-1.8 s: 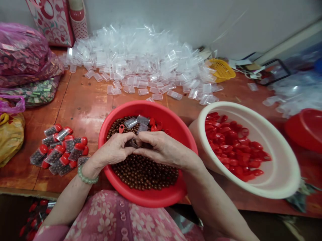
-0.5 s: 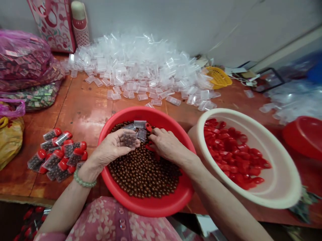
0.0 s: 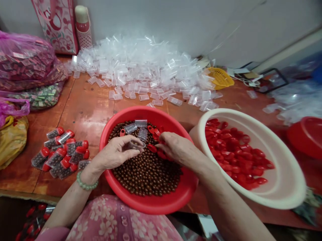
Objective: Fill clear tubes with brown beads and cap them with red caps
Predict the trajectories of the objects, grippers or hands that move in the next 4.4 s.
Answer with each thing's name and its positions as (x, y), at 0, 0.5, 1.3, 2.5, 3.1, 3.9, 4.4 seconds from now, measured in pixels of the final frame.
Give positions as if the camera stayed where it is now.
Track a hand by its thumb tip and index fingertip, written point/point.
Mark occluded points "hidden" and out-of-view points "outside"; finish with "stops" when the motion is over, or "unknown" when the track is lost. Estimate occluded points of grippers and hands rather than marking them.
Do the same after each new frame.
clear plastic tube: (134, 145) (133, 143) (130, 143) (126, 143) (125, 144) (126, 148) (127, 149)
red cap: (157, 139) (152, 139) (147, 142) (135, 145) (134, 144) (128, 141) (129, 143)
left hand: (141, 153)/(143, 147) (149, 146)/(140, 144) (141, 141)/(140, 142) (141, 142)/(135, 140) (141, 148)/(138, 145) (144, 157)/(137, 155) (143, 158)/(136, 157)
right hand: (159, 144)/(161, 144) (164, 140)/(165, 136) (153, 145)/(152, 143) (136, 154)/(136, 143) (141, 152)/(133, 141) (130, 144)/(128, 141) (131, 146)/(129, 146)

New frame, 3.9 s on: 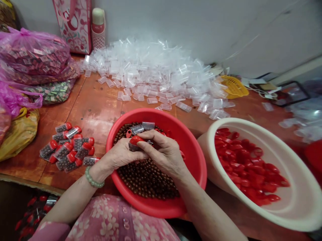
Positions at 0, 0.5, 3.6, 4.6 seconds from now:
red cap: (129, 133) (129, 133) (129, 133) (151, 133)
left hand: (152, 157)/(144, 155) (151, 158)/(143, 156) (77, 173)/(83, 168) (145, 135)/(146, 133)
right hand: (139, 143)/(136, 139) (140, 144)/(137, 145) (143, 142)/(138, 142) (137, 171)/(129, 170)

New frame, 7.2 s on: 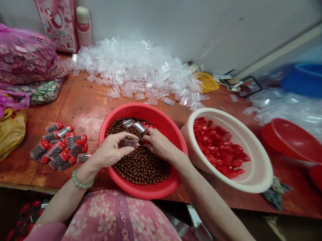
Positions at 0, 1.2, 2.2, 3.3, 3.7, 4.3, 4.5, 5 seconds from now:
red cap: (146, 133) (143, 137) (133, 142) (142, 138) (137, 130) (129, 131) (128, 131) (126, 131)
left hand: (136, 150)/(139, 141) (138, 157)/(135, 139) (142, 150)/(133, 141) (139, 150)/(138, 145) (138, 154)/(138, 140) (133, 158)/(137, 144) (133, 159)/(137, 145) (129, 153)/(133, 145)
right hand: (144, 142)/(142, 144) (143, 135)/(138, 128) (137, 146)/(128, 136) (141, 142)/(142, 137) (138, 131)/(139, 125) (128, 132)/(131, 128) (128, 132)/(130, 128) (125, 132)/(128, 130)

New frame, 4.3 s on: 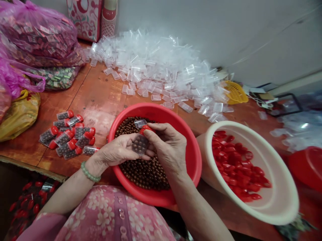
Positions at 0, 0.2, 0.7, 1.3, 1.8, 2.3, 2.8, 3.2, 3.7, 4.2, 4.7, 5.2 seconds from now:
clear plastic tube: (140, 144) (140, 145) (140, 142) (139, 142) (137, 141) (137, 139) (139, 137) (138, 138) (135, 141) (136, 140) (138, 143) (134, 144)
red cap: (145, 130) (145, 130) (142, 130) (141, 130) (140, 130) (142, 127) (143, 125) (141, 128) (141, 131) (140, 130) (141, 133) (136, 135)
left hand: (146, 160)/(152, 146) (146, 160)/(152, 146) (142, 153)/(147, 146) (137, 130)/(148, 140) (139, 130)/(145, 139) (139, 128)/(145, 136) (140, 127)/(146, 136) (141, 129)/(145, 138) (140, 132)/(145, 141) (141, 128)/(145, 138) (137, 124)/(152, 133) (134, 124)/(145, 134)
right hand: (144, 131)/(147, 127) (144, 131)/(146, 127) (141, 130)/(144, 129) (141, 128)/(145, 130) (139, 129)/(142, 130) (144, 128)/(144, 125) (144, 125)/(144, 125) (142, 129)/(143, 130) (142, 133)/(143, 134) (130, 149)/(137, 128) (129, 148)/(138, 128) (129, 148)/(130, 129)

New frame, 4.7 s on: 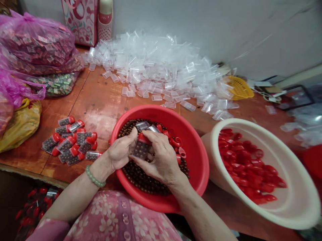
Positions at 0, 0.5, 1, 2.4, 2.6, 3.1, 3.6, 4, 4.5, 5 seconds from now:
clear plastic tube: (141, 149) (137, 150) (134, 150) (94, 149) (86, 141) (80, 144) stops
red cap: (144, 138) (139, 140) (136, 139) (102, 144) (93, 137) (87, 138) stops
clear plastic tube: (142, 126) (142, 126) (142, 126) (142, 126) (142, 126) (145, 123) (140, 133) (136, 144) (155, 143) (155, 140)
left hand: (139, 128)/(155, 137) (136, 128)/(148, 138) (134, 133)/(141, 141) (111, 143)/(110, 144) (97, 142)/(92, 136) (135, 138)/(138, 136) (130, 136)/(137, 130) (128, 137)/(137, 125) (148, 148)/(151, 137) (153, 146)/(149, 140)
right hand: (133, 154)/(140, 133) (132, 153)/(132, 134) (129, 154)/(132, 135) (161, 148)/(158, 148) (156, 147)/(155, 149) (148, 126)/(141, 121) (128, 144)/(122, 144) (132, 153)/(125, 144) (147, 153)/(142, 150) (158, 142)/(158, 142)

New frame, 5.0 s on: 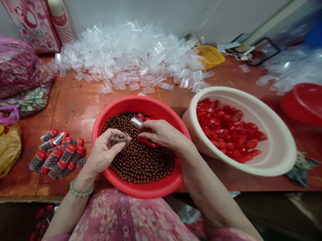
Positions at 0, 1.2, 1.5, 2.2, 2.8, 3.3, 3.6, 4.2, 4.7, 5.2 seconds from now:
clear plastic tube: (119, 138) (116, 143) (114, 143) (111, 144) (104, 144) (106, 144) (107, 144) (109, 145) (105, 141) (108, 145)
red cap: (143, 139) (124, 136) (121, 137) (126, 133) (114, 131) (114, 133) (113, 134) (110, 134) (113, 134) (116, 137)
left hand: (127, 142)/(123, 137) (127, 144)/(129, 140) (124, 144)/(127, 142) (117, 129)/(123, 137) (106, 122)/(129, 129) (110, 124)/(125, 133) (111, 128)/(119, 131) (107, 128)/(116, 125) (123, 140)/(126, 127) (127, 145)/(120, 123)
right hand: (139, 134)/(139, 134) (125, 133)/(123, 133) (122, 134)/(121, 135) (126, 137)/(131, 124) (109, 148)/(112, 126) (111, 147)/(109, 128) (110, 148)/(108, 128) (108, 156)/(101, 130) (116, 134)/(111, 131) (115, 140)/(112, 138)

